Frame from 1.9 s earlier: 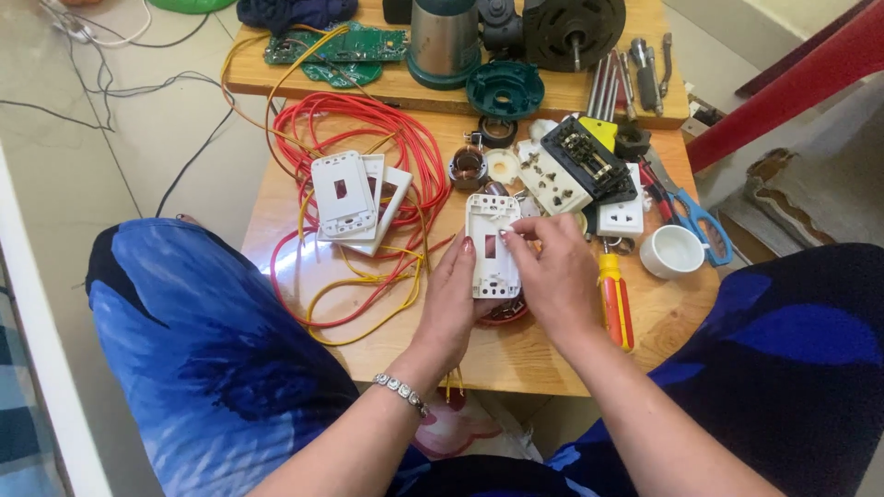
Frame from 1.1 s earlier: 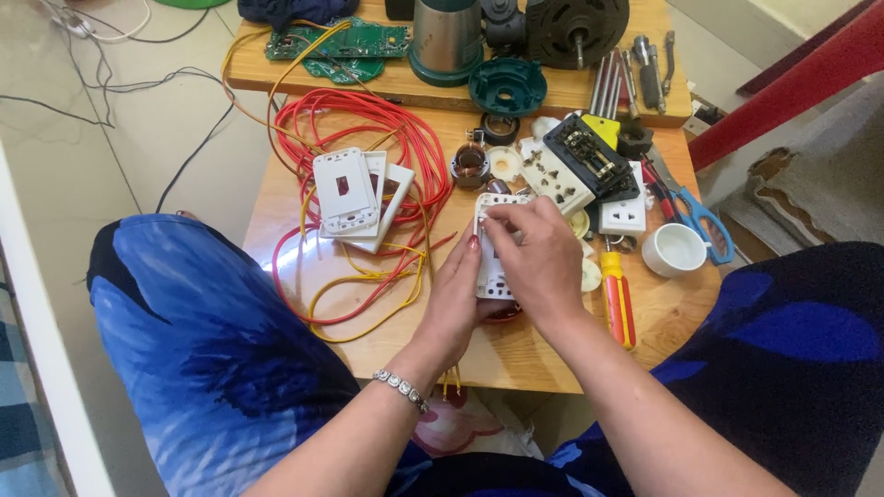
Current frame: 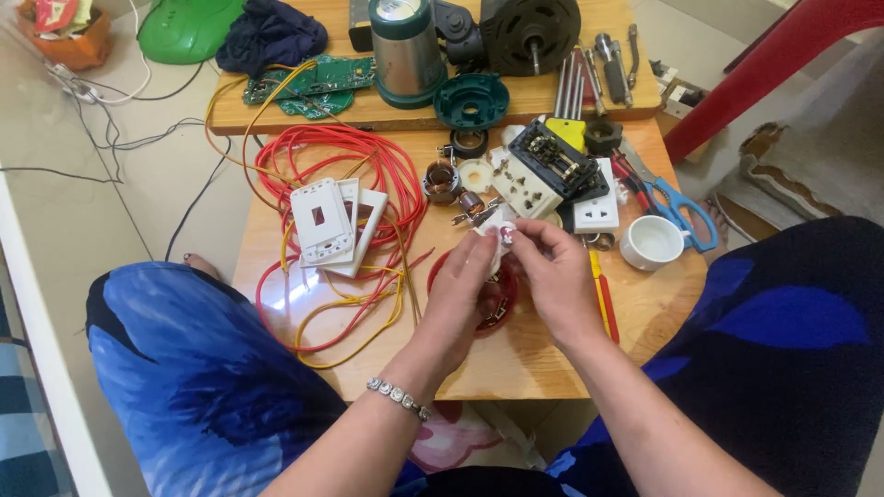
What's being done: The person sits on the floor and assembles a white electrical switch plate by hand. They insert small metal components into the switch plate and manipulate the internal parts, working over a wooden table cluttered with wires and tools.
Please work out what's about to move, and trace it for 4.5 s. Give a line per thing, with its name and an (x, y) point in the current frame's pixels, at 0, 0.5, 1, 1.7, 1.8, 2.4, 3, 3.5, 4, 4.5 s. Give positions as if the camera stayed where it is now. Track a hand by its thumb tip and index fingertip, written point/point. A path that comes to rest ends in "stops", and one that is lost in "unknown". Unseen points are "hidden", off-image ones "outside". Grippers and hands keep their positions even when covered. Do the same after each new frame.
white switch plate: (495, 237) (488, 245) (502, 257) (506, 275) (504, 275) (507, 272) (494, 258) (499, 265) (503, 267) (497, 259)
small white cotton wad: (506, 233) (513, 227) (520, 227) (501, 232) (498, 234) (516, 224) (513, 226) (515, 228) (520, 224) (523, 222)
left hand: (494, 230)/(477, 229) (466, 240)/(485, 239) (480, 232)/(498, 258) (495, 251)/(513, 272) (497, 250)/(514, 272) (494, 250)/(511, 273) (474, 237)/(494, 261) (483, 245)/(503, 269) (487, 247)/(506, 272) (473, 246)/(496, 263)
right hand: (508, 237)/(504, 224) (518, 236)/(515, 225) (530, 233)/(530, 222) (510, 235)/(510, 224) (505, 237)/(505, 226) (523, 224)/(520, 215) (521, 233)/(512, 224) (520, 233)/(517, 225) (524, 231)/(524, 223) (529, 231)/(529, 222)

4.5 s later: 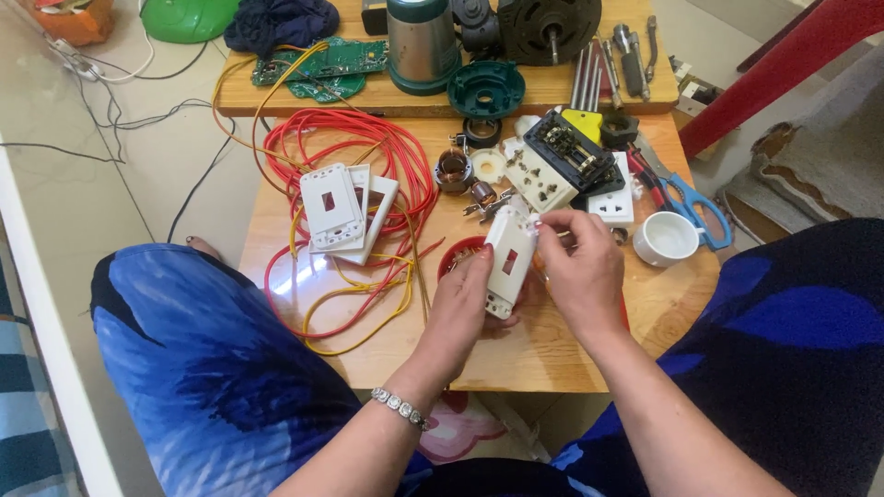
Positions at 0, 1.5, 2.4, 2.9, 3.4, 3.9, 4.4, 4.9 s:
left hand: (485, 247)/(507, 264) (495, 249)/(514, 271) (510, 261)/(522, 268) (503, 260)/(515, 269) (500, 260)/(513, 276) (503, 255)/(518, 269) (500, 252)/(515, 276) (493, 254)/(510, 275)

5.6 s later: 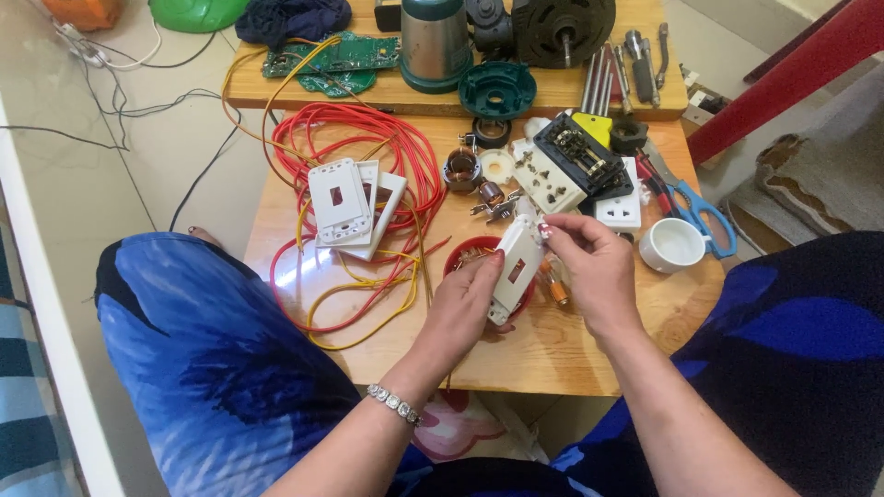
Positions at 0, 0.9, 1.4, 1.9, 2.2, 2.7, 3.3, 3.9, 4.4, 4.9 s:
white switch plate: (515, 268) (501, 257) (492, 246) (490, 253) (493, 255) (493, 246) (482, 228) (490, 230) (477, 226) (482, 223)
small white cotton wad: (541, 229) (528, 242) (515, 253) (518, 255) (532, 243) (530, 238) (503, 264) (519, 227) (497, 254) (494, 257)
left hand: (500, 251)/(513, 270) (481, 237)/(502, 261) (468, 226)/(494, 251) (462, 235)/(487, 256) (466, 234)/(489, 253) (464, 227)/(482, 239) (450, 219)/(467, 215) (458, 218)/(478, 219) (447, 215)/(470, 216) (451, 219)/(471, 220)
right hand: (546, 235)/(544, 219) (535, 246)/(530, 235) (522, 259)/(516, 245) (523, 264)/(518, 248) (540, 251)/(543, 229) (535, 245)/(531, 231) (507, 269)/(503, 256) (527, 232)/(521, 219) (504, 258)/(500, 249) (470, 266)/(466, 251)

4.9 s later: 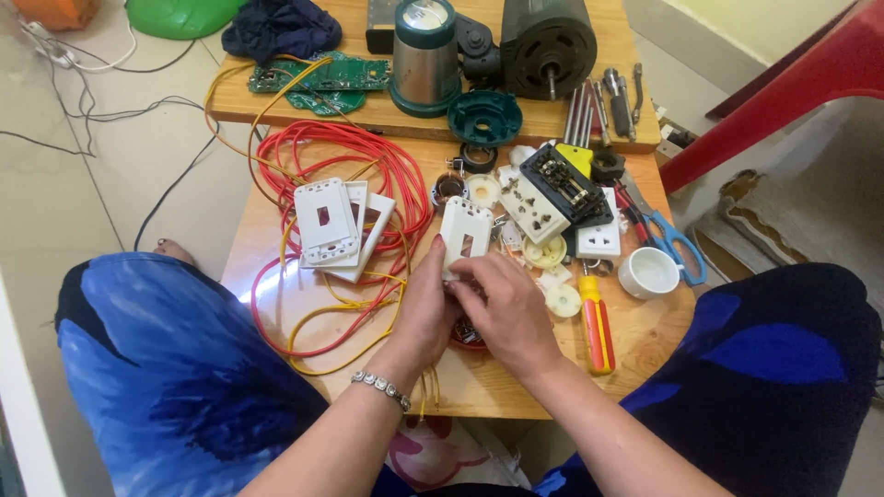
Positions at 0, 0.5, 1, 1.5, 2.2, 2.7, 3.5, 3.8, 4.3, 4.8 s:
white switch plate: (466, 240) (472, 237) (452, 242) (448, 243) (454, 242) (446, 241) stops
small white cotton wad: (478, 276) (475, 280) (472, 284) (466, 298) (443, 281) (449, 287) (441, 288) (451, 288) (461, 287) (452, 292)
left hand: (436, 236)/(453, 236) (436, 239)/(463, 242) (420, 231)/(445, 229) (414, 239)/(440, 234) (411, 239)/(442, 235) (412, 238)/(443, 230) (412, 243)/(434, 232) stops
right hand: (455, 285)/(451, 270) (452, 278)/(451, 271) (475, 286)/(476, 279) (475, 294)/(474, 289) (448, 282)/(452, 277) (451, 295)/(452, 283) (450, 292)/(443, 284) (457, 289)/(454, 281) (469, 297)/(466, 287) (455, 299)/(454, 290)

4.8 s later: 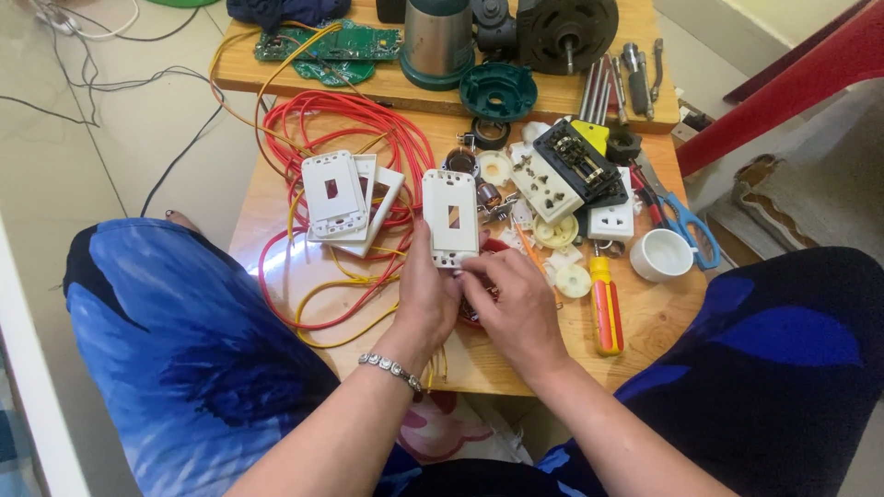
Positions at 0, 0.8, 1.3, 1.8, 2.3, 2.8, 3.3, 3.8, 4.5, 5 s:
small white cotton wad: (459, 269) (461, 271) (454, 268) (459, 272) (470, 259) (456, 259) (461, 259) (473, 263) (479, 266) (466, 267)
right hand: (462, 277)/(460, 268) (465, 272)/(462, 264) (464, 275)/(454, 263) (467, 270)/(461, 259) (477, 261)/(472, 250) (459, 269)/(466, 254) (467, 268)/(462, 255) (477, 265)/(478, 257) (486, 271)/(485, 264) (473, 271)/(472, 263)

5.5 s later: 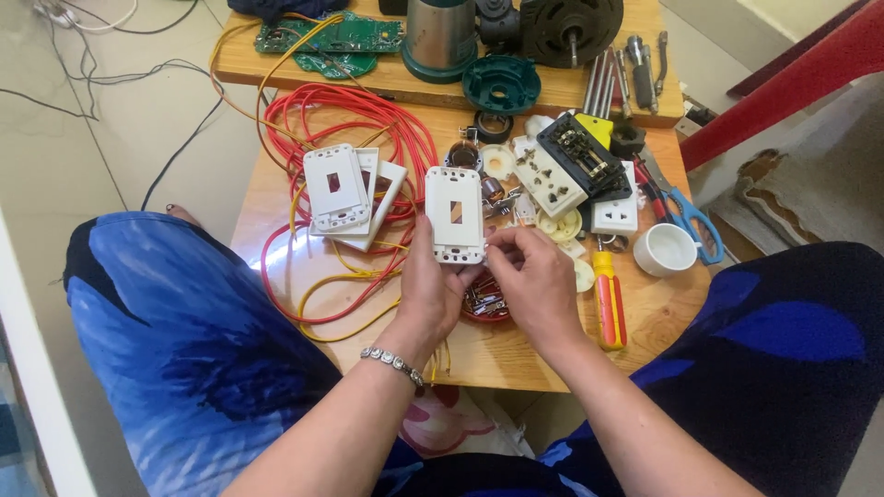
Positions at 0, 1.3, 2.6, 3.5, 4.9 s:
white switch plate: (454, 214) (454, 215) (469, 224) (486, 233) (497, 239)
small white cotton wad: (486, 250) (476, 262) (492, 253) (487, 232) (512, 222)
left hand: (415, 208)/(446, 204) (444, 212)/(452, 208) (478, 218)/(474, 222) (507, 251)/(499, 225) (509, 273)/(511, 241)
right hand: (489, 253)/(488, 246) (482, 267)/(481, 256) (496, 255)/(494, 245) (495, 233)/(492, 224) (514, 232)/(513, 224)

